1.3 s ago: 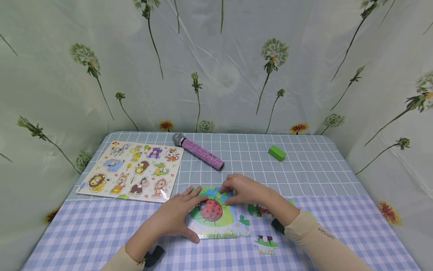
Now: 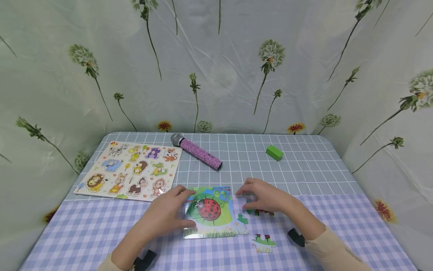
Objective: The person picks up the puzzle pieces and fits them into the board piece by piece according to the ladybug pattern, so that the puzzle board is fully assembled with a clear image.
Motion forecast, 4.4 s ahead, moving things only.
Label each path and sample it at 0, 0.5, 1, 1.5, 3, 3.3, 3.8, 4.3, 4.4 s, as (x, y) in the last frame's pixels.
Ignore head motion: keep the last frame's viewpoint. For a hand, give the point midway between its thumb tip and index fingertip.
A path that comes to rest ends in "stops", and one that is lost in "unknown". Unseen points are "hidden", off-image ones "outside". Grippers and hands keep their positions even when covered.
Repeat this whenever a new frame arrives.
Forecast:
green puzzle piece with ladybug head: (254, 212) (254, 205) (255, 205) (255, 206) (254, 207) (251, 205) (244, 204) (232, 203) (228, 203)
left hand: (193, 211) (185, 216) (184, 221) (184, 222) (187, 222) stops
right hand: (237, 205) (245, 205) (249, 209) (251, 212) (250, 211) (246, 209) (240, 207) (229, 207) (227, 207)

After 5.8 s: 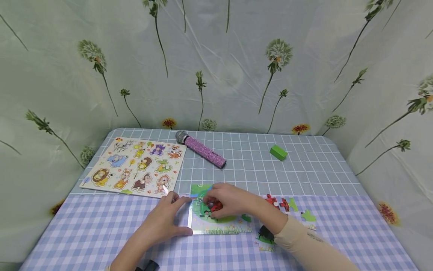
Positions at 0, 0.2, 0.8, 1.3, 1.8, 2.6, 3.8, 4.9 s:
green puzzle piece with ladybug head: (209, 206) (205, 207) (202, 207) stops

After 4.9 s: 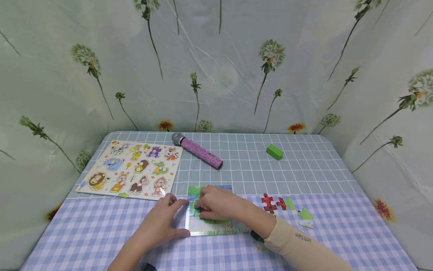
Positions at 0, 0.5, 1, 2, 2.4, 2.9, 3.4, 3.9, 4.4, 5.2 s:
right hand: (195, 215) (200, 213) (222, 203) (257, 197) (265, 202) (268, 205) (268, 205) (267, 205) stops

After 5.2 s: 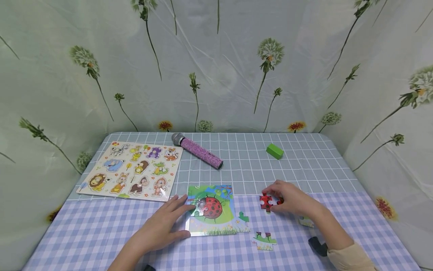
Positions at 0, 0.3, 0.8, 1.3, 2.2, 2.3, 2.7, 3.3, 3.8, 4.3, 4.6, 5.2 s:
red spotted puzzle piece: (267, 202) (266, 202) (265, 202) (257, 199) (233, 199) (230, 200) (219, 204) (213, 206) stops
right hand: (264, 205) (264, 204) (264, 204) (258, 200) (232, 200) (229, 201) (219, 203) (212, 209) (209, 209) stops

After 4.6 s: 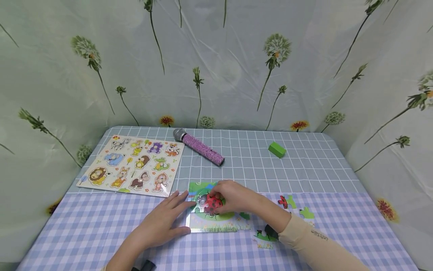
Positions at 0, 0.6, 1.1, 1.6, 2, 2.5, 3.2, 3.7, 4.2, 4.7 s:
right hand: (209, 207) (209, 207) (208, 208) (223, 203) (242, 199) (265, 199) (284, 206) stops

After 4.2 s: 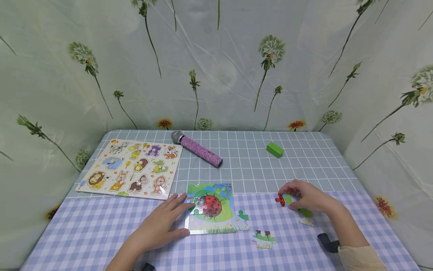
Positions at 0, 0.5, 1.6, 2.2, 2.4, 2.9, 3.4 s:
light green puzzle piece with red tab: (285, 199) (284, 199) (283, 199) (272, 195) (268, 195) (259, 193) (250, 194)
right hand: (283, 203) (283, 203) (284, 206) (273, 199) (270, 198) (260, 196) (252, 197)

